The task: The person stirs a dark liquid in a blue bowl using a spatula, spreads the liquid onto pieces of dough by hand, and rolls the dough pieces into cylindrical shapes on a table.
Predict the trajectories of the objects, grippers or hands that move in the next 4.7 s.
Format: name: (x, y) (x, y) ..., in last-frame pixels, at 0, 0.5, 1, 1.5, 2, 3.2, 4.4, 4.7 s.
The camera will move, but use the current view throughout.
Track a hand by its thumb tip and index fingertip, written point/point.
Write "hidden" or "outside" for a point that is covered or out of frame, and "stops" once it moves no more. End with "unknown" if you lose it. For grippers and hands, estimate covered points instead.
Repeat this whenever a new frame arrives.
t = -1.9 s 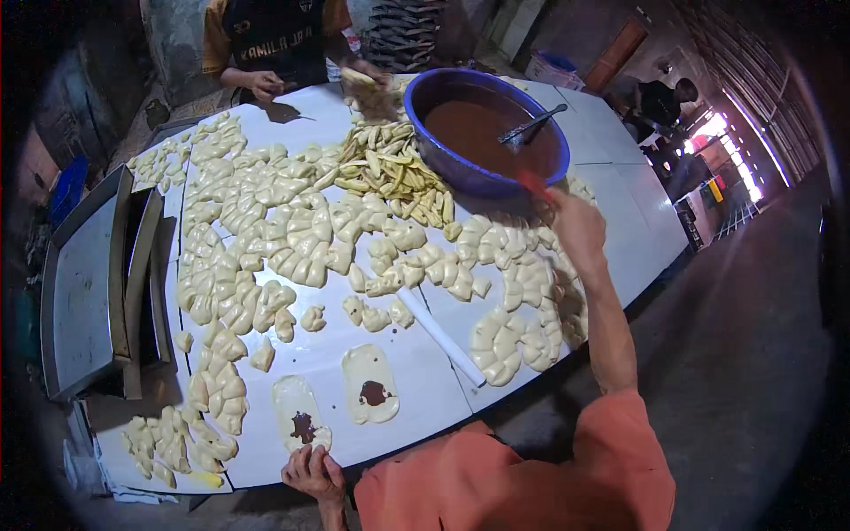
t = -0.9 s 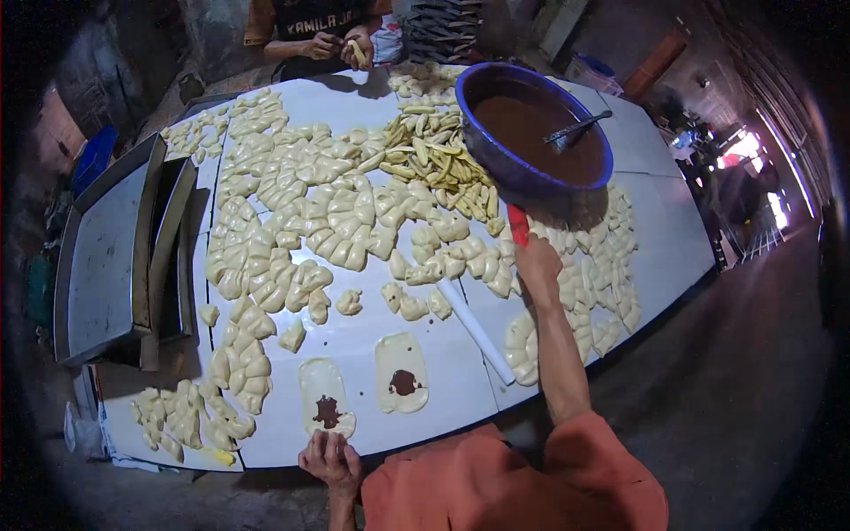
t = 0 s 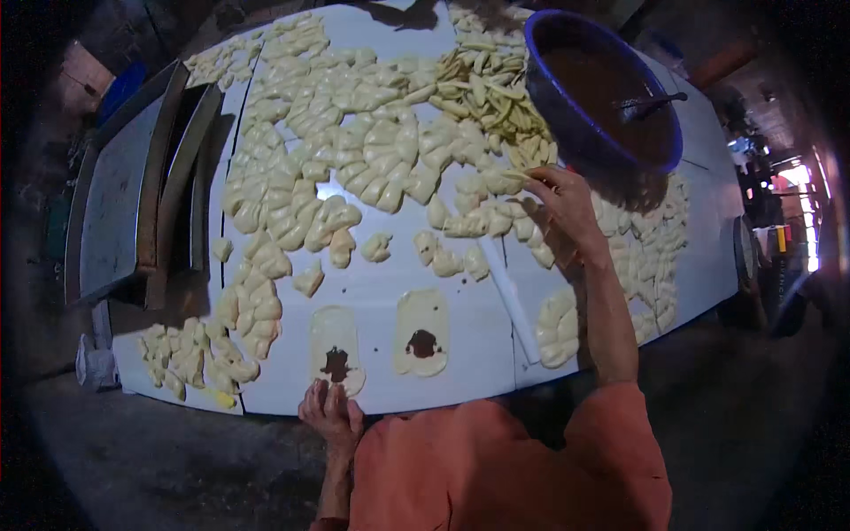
white rolling pin: (510, 300) (510, 300) (510, 300) (508, 283) (513, 298) stops
dough sheet with chocolate filling: (421, 333) (421, 333) (421, 333) (421, 333) (421, 333) (423, 325) (424, 315) (424, 314)
banana strip: (511, 175) (416, 351) (418, 352) (424, 350) (424, 350) (425, 345) hidden hidden
left hand: (350, 402)/(332, 385) (372, 383)/(369, 375) (399, 372)/(401, 367) (399, 373)/(401, 366) (401, 376)/(405, 366) (412, 357)/(413, 346) (404, 336)/(403, 326) (405, 333)/(408, 322)
right hand: (525, 189)/(526, 180) (433, 361)/(433, 347) (439, 359)/(431, 346) (512, 311)/(528, 288) (469, 360)/(479, 335) (442, 354)/(442, 342) (452, 325)/(457, 316) (446, 330)/(451, 318)

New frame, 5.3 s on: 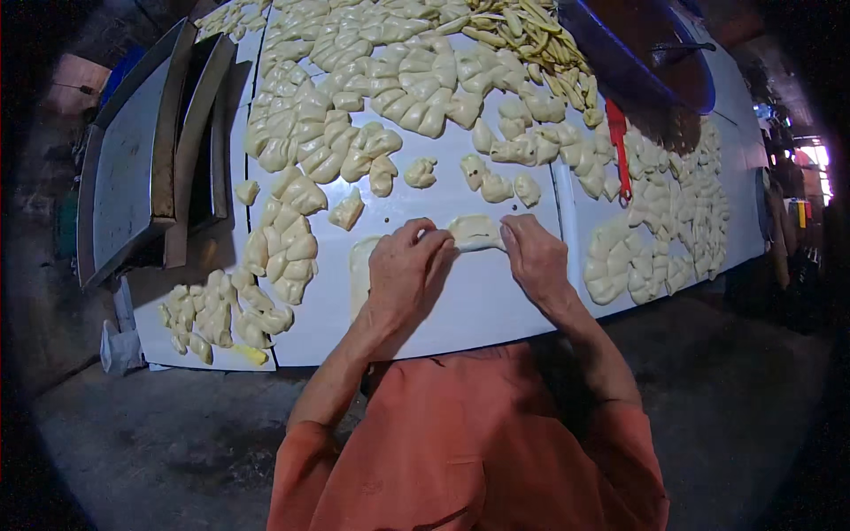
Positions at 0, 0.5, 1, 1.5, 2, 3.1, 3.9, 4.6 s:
dough sheet with chocolate filling: (474, 236) (470, 232) (469, 227) (472, 223) (472, 213) (499, 281) stops
left hand: (448, 249)/(447, 242) (464, 257)/(459, 211) (441, 247)/(451, 228) (454, 234)/(457, 214) (451, 226)/(452, 207) (384, 312)/(379, 299) (350, 334)/(337, 323) (351, 334)/(340, 322)
right hand: (499, 238)/(505, 229) (486, 257)/(488, 217) (494, 242)/(492, 223) (494, 233)/(492, 211) (490, 227)/(488, 201) (577, 218)/(580, 209) (560, 95)/(563, 91) (563, 92)/(568, 97)

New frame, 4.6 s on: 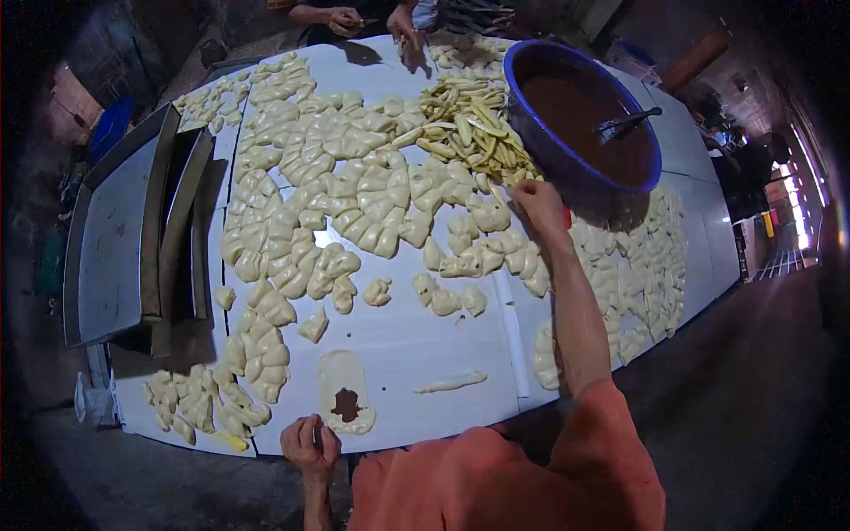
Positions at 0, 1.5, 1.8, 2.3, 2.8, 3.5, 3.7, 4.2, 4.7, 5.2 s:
dough sheet with chocolate filling: (345, 393) (345, 393) (343, 387) (343, 387) (340, 387) (340, 379) (340, 376) (343, 377) (337, 371) (335, 361)
banana strip: (498, 194) (354, 405) hidden hidden hidden hidden hidden hidden hidden hidden
left hand: (322, 427)/(312, 417) (344, 429)/(341, 420) (328, 399)/(325, 394) (338, 411)/(335, 402) (340, 411)/(338, 395) (334, 397)/(332, 386) (327, 389)/(322, 375) (353, 396)/(329, 345) (337, 387)/(333, 372) (334, 378)/(333, 362)
right hand: (511, 193)/(516, 196) (379, 426)/(378, 416) (391, 396)/(388, 391) (376, 409)/(380, 398) (369, 409)/(369, 393) (371, 392)/(373, 384) (377, 374)/(383, 369) (364, 396)/(365, 343) (370, 383)/(366, 369) (368, 374)/(358, 356)

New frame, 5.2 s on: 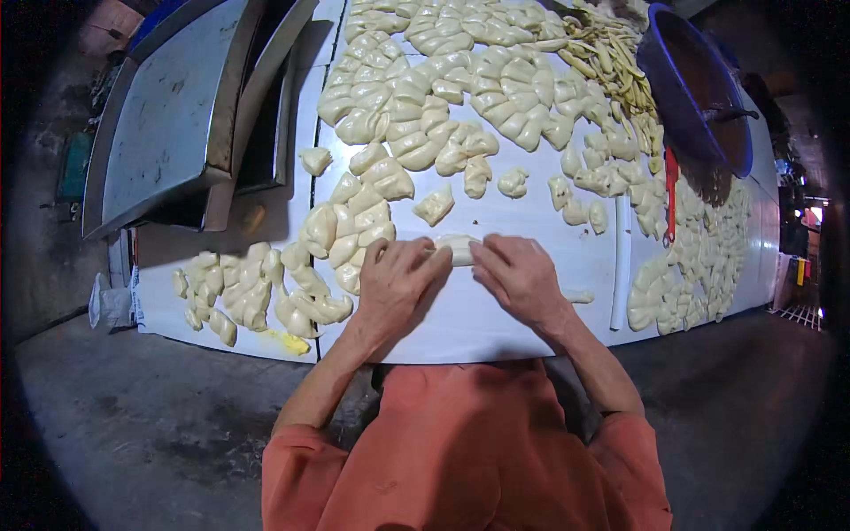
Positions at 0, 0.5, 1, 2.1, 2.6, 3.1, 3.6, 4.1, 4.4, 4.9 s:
dough sheet with chocolate filling: (576, 296) (576, 296) (576, 296) (569, 296) (569, 295) (261, 146) (213, 127) (223, 130) (196, 135) (196, 135)
dough sheet with chocolate filling: (457, 251) (457, 236) (469, 240) (561, 285) (566, 285) (273, 132) (214, 128) (221, 130) (187, 136) (187, 136)
left hand: (441, 272)/(446, 252) (439, 250)/(440, 225) (444, 250)/(442, 235) (529, 308)/(543, 276) (538, 294)/(533, 286) (254, 198)/(243, 189) (199, 144)/(190, 151) (214, 156)/(202, 151) (153, 185)/(137, 177) (212, 280)/(200, 264)
right hand: (478, 274)/(475, 251) (478, 248)/(474, 223) (491, 248)/(491, 236) (576, 309)/(583, 275) (587, 294)/(586, 279) (317, 94)/(303, 80) (214, 85)/(232, 74) (213, 104)/(225, 91) (219, 209)/(202, 185) (355, 367)/(343, 340)

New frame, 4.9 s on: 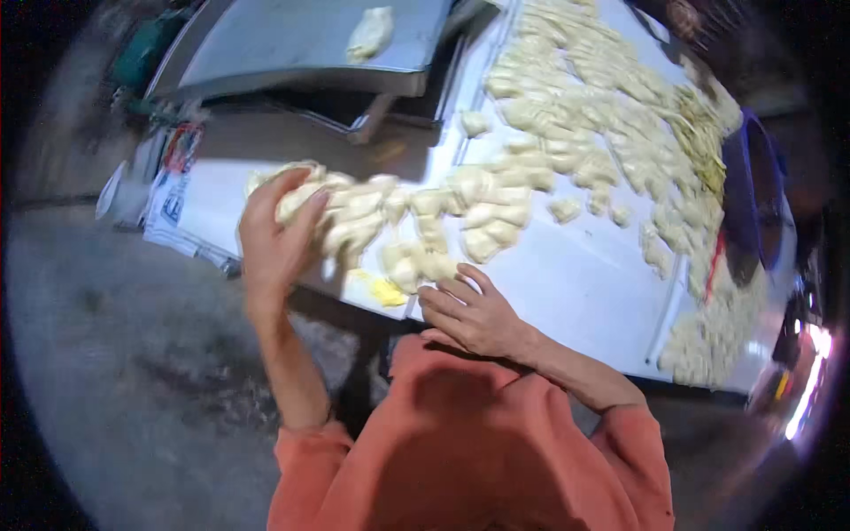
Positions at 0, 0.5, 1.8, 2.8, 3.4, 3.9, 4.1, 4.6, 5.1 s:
white rolling pin: (693, 299) (693, 299) (693, 299) (693, 299) (693, 299) (678, 296) (632, 295) (590, 247) (591, 274)
small dough lump: (648, 250) (648, 250) (641, 291) (557, 279) (559, 277) (558, 281) (572, 284) (571, 278) (580, 274)
left hand: (320, 195)/(304, 174) (383, 221)/(373, 197) (602, 289)/(612, 262) (534, 338)/(547, 287) (546, 347)/(556, 294) (551, 342)/(561, 301) (549, 328)/(560, 292) (558, 222)/(559, 179) (570, 259)/(585, 212)
right hand: (434, 334)/(433, 304) (498, 323)/(528, 269) (636, 293)/(640, 285) (545, 329)/(571, 277) (549, 326)/(565, 278) (657, 315)/(670, 306) (618, 316)/(630, 293) (591, 230)/(614, 202) (586, 285)/(599, 253)

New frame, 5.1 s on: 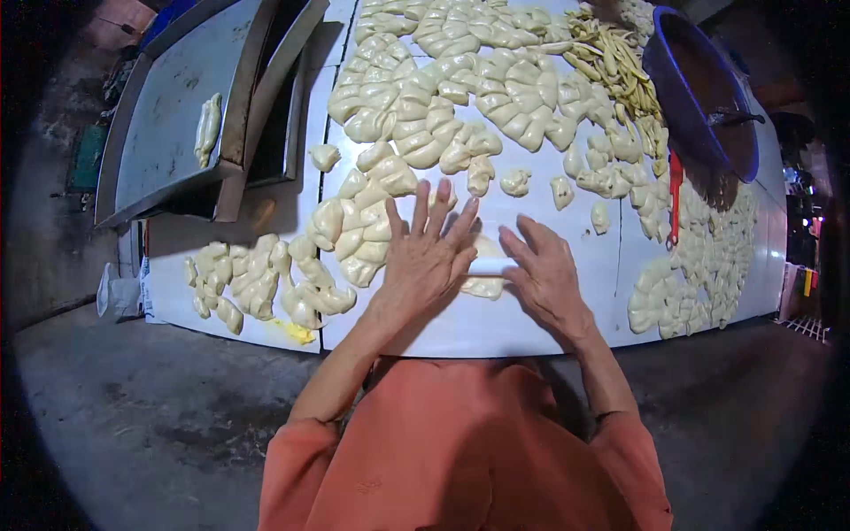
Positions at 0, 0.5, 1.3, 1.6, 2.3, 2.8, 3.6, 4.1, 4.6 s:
white rolling pin: (486, 267) (478, 323) (472, 228) (544, 214) (560, 219) (553, 220) (621, 221) stops
small dough lump: (515, 182) (515, 182) (515, 182) (515, 182) (515, 182) (515, 182) (568, 229) (569, 254) (569, 275)
left hand: (473, 253)/(470, 199) (461, 337)/(453, 293) (452, 167)/(441, 124) (447, 265)/(439, 222) (487, 363)/(481, 304) (492, 258)/(486, 227) (488, 219)/(490, 185) (553, 320)/(561, 276) (549, 329)/(546, 280)
right hand: (503, 274)/(508, 235) (497, 333)/(495, 302) (496, 235)/(494, 196) (552, 241)/(565, 213) (491, 350)/(491, 296) (580, 248)/(589, 224) (547, 229)/(554, 221) (551, 303)/(568, 259) (569, 288)/(584, 246)

